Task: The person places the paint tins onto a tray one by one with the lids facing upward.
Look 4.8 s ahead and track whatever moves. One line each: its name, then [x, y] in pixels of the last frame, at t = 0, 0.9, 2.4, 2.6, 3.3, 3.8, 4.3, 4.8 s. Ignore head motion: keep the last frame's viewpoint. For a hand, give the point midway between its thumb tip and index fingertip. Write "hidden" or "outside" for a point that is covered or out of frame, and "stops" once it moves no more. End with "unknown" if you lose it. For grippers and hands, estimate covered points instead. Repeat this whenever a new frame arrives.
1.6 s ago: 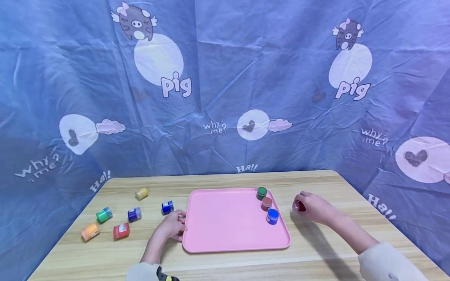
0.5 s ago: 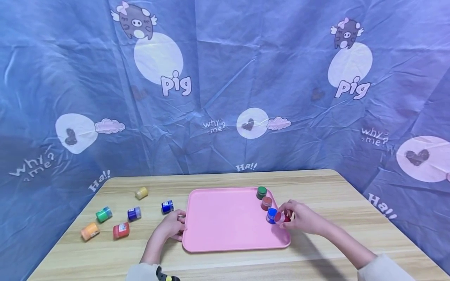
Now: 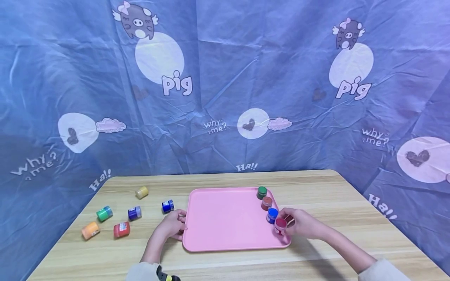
dark blue paint tin: [168, 206] [168, 206] [168, 206] [168, 206] [170, 205] [171, 205] [178, 197] [187, 192]
left hand: [189, 224] [188, 225] [188, 225] [188, 222] [174, 207] [173, 209] [180, 202] [189, 198]
right hand: [285, 230] [285, 235] [287, 216] stops

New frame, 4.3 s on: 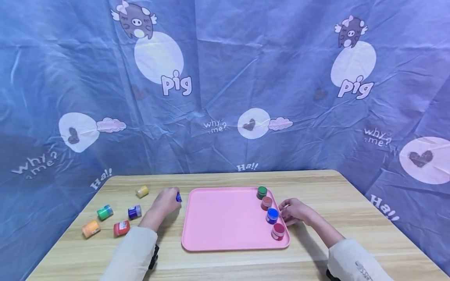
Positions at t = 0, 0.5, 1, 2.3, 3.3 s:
dark blue paint tin: [178, 197] [187, 193] [196, 191] [200, 196] [200, 198]
left hand: [180, 202] [189, 198] [200, 195] [204, 199] [204, 199]

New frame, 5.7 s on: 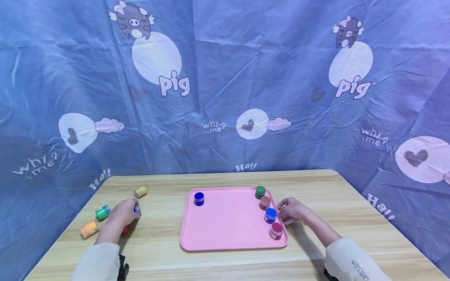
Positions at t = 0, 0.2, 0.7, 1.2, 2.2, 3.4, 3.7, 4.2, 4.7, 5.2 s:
purple paint tin: hidden [141, 206] [155, 202] [166, 200] [187, 201] [196, 208] stops

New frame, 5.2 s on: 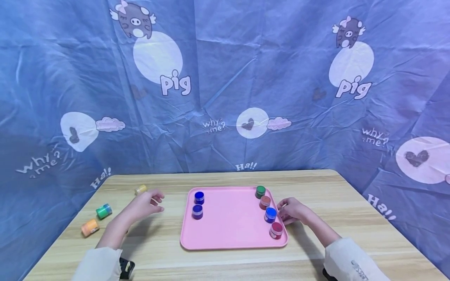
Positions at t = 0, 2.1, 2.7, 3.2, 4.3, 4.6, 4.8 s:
bright red paint tin: hidden [125, 227] [131, 224] [133, 223] [150, 217] [156, 215] [160, 215]
left hand: [165, 207] [124, 218] [134, 224] [137, 226] [155, 218] [161, 217] [166, 218]

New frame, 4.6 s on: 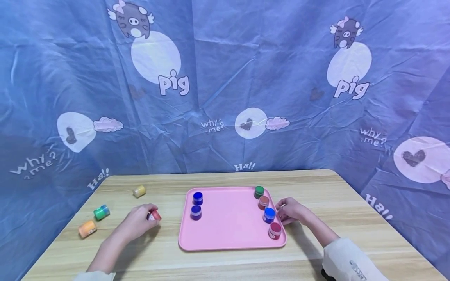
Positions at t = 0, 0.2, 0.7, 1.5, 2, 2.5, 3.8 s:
bright red paint tin: [154, 215] [158, 215] [169, 215] [185, 216] [191, 220] [192, 230] [192, 232]
left hand: [159, 218] [164, 218] [174, 218] [191, 220] [197, 226] [197, 235] [185, 222]

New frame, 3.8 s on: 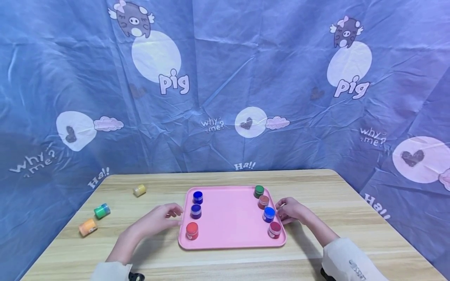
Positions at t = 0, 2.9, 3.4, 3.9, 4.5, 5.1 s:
orange paint tin: [88, 227] hidden [95, 236] [99, 234] [104, 231] [112, 227]

